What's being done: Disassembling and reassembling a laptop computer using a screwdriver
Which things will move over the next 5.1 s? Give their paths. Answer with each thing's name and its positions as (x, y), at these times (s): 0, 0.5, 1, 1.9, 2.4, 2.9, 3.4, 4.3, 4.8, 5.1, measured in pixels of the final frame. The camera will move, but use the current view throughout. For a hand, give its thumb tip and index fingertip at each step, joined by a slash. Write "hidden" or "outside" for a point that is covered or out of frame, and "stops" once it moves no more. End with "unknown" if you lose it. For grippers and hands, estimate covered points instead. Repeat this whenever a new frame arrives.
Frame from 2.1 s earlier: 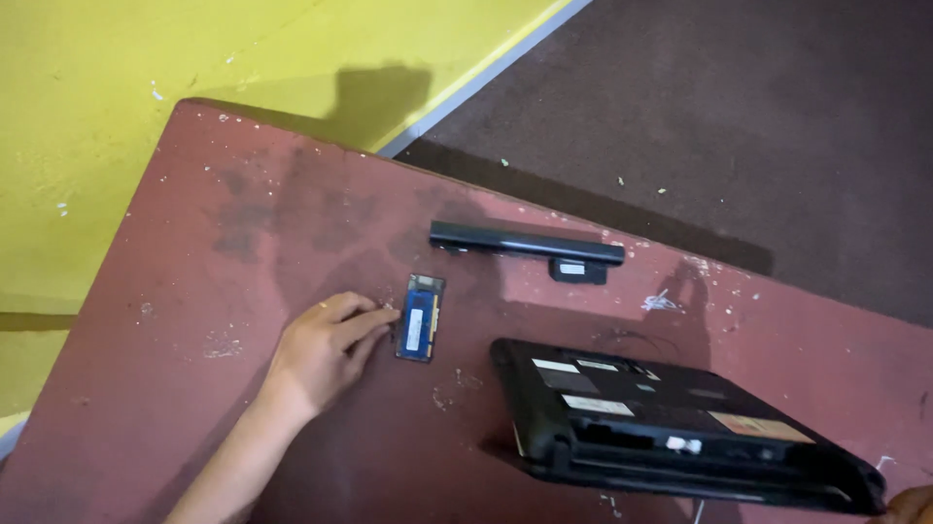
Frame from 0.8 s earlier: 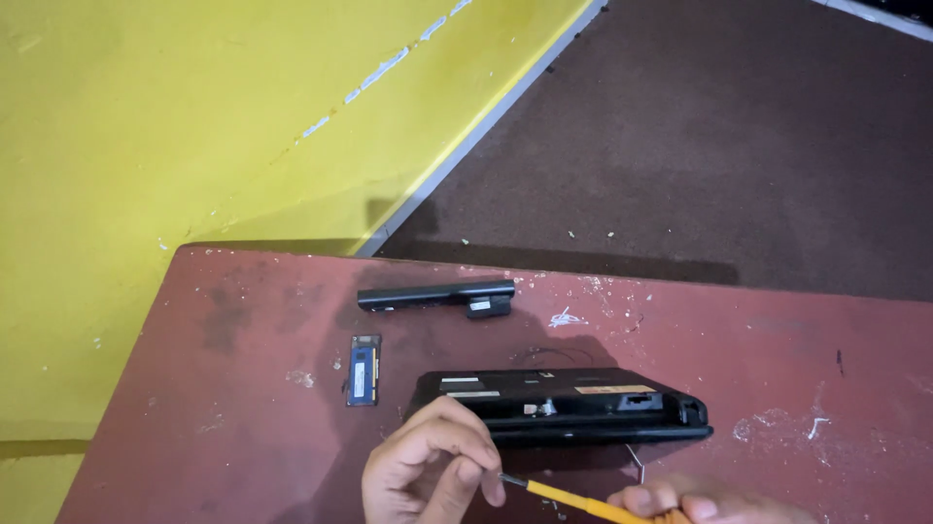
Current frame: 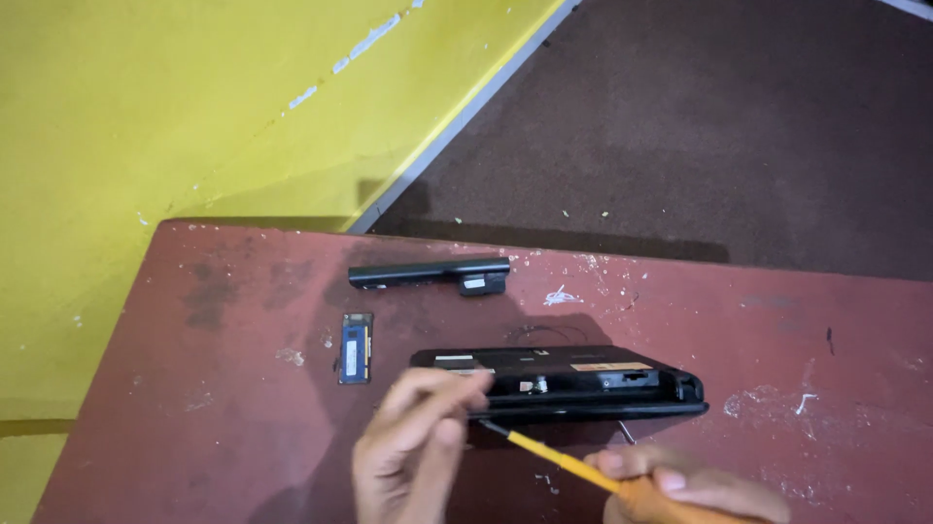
orange screwdriver with red end: (627, 492) (557, 451) (494, 426) (429, 430) (435, 428) (430, 409) (434, 421) (434, 400) (453, 398) (634, 436)
black laptop: (561, 384) (549, 388) (550, 386) (536, 377) (533, 375) (532, 376) (535, 379) (543, 388) (552, 385) (554, 387)
tiny dark screw: (483, 422) (465, 391) hidden hidden hidden hidden hidden hidden hidden hidden
left hand: (449, 421)/(477, 383) (415, 393)/(429, 356) (395, 380)/(425, 361) (401, 461)/(430, 371) (425, 478)/(461, 372) (424, 436)/(436, 365) (422, 462)/(458, 401) (451, 438)/(452, 353) (455, 431)/(452, 371) (400, 450)/(399, 342)
right hand: (675, 514)/(644, 476) (561, 472)/(550, 431) (473, 413)/(487, 398) (386, 445)/(482, 471) (401, 461)/(488, 448) (430, 455)/(455, 423) (437, 467)/(429, 428) (387, 437)/(441, 416) (465, 422)/(474, 430) (645, 380)/(664, 352)

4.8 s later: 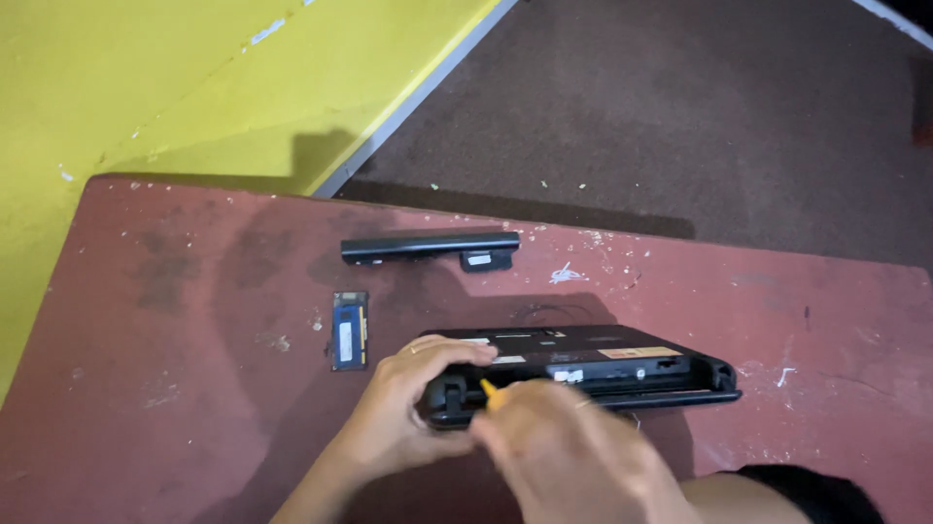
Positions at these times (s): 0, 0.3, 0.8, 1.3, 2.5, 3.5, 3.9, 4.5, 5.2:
orange screwdriver with red end: (494, 396) (661, 422) (687, 337) (675, 340) (645, 470) (763, 453) (701, 449) (646, 465) (667, 429)
tiny dark screw: hidden hidden hidden (327, 342) (569, 442) (609, 376) (585, 375) hidden hidden
left hand: (492, 430)/(489, 365) (428, 451)/(419, 331) (314, 346)/(318, 339) (320, 340)/(319, 341) (571, 432)/(564, 433) (599, 453)/(574, 342) (574, 423)/(551, 356) (575, 424)/(549, 359) (659, 434)/(646, 421)
right hand: (512, 423)/(520, 431) (678, 367)/(687, 336) (700, 313)/(717, 315) (692, 317)/(682, 333) (700, 476)/(648, 452) (729, 444)/(744, 425) (717, 462)/(680, 420) outside/(614, 425) (598, 504)/(705, 428)

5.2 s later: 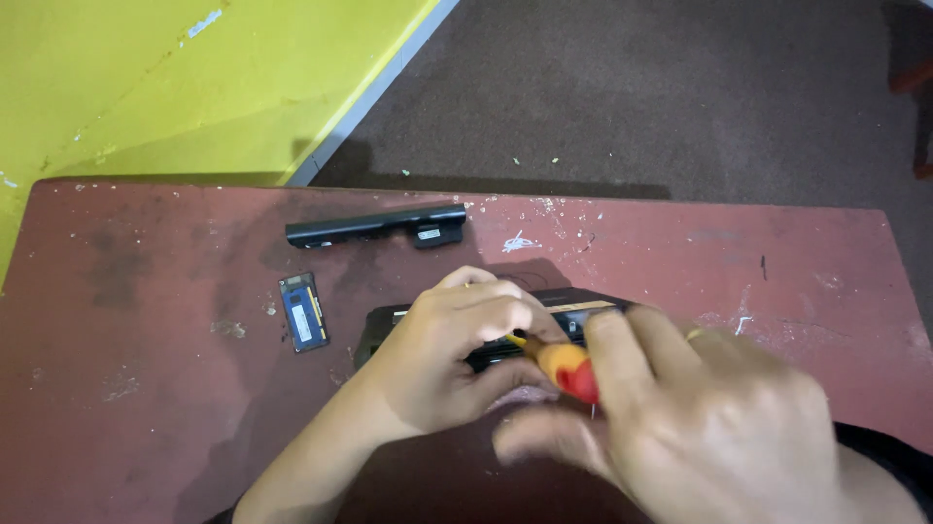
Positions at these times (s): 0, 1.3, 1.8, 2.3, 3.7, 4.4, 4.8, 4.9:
orange screwdriver with red end: (560, 362) (561, 391) (562, 381) (576, 383) (733, 300) (636, 295) (572, 407) (577, 406)
left hand: (550, 366)/(543, 358) (552, 433)/(587, 354) (548, 386)/(597, 351) (557, 389)/(561, 369) (261, 336)/(262, 322) (203, 312)/(232, 331) (389, 345)/(422, 360) (436, 351)/(464, 363)
right hand: (498, 436)/(593, 358) (551, 419)/(595, 392) (601, 452)/(566, 389) (573, 437)/(553, 354) (762, 282)/(774, 306) (662, 287)/(667, 296) (617, 393)/(574, 391) (612, 386)/(570, 389)

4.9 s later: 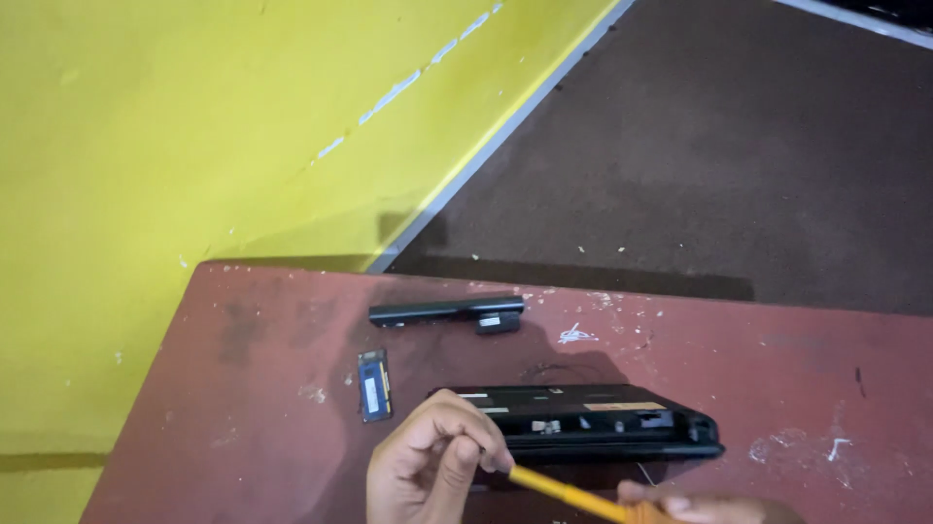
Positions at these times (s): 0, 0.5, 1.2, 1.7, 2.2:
orange screwdriver with red end: (627, 514) outside outside (763, 505) (741, 491)
tiny dark screw: hidden (538, 471) (566, 457) (640, 431) (634, 418)
left hand: (470, 435)/(495, 449) (527, 449)/(547, 465) (557, 444)/(575, 441) (601, 473)/(582, 395) (592, 466)/(574, 409)
right hand: (665, 496)/(620, 493) (694, 505)/(643, 498) outside/(653, 508) (767, 512)/outside (735, 500)/outside

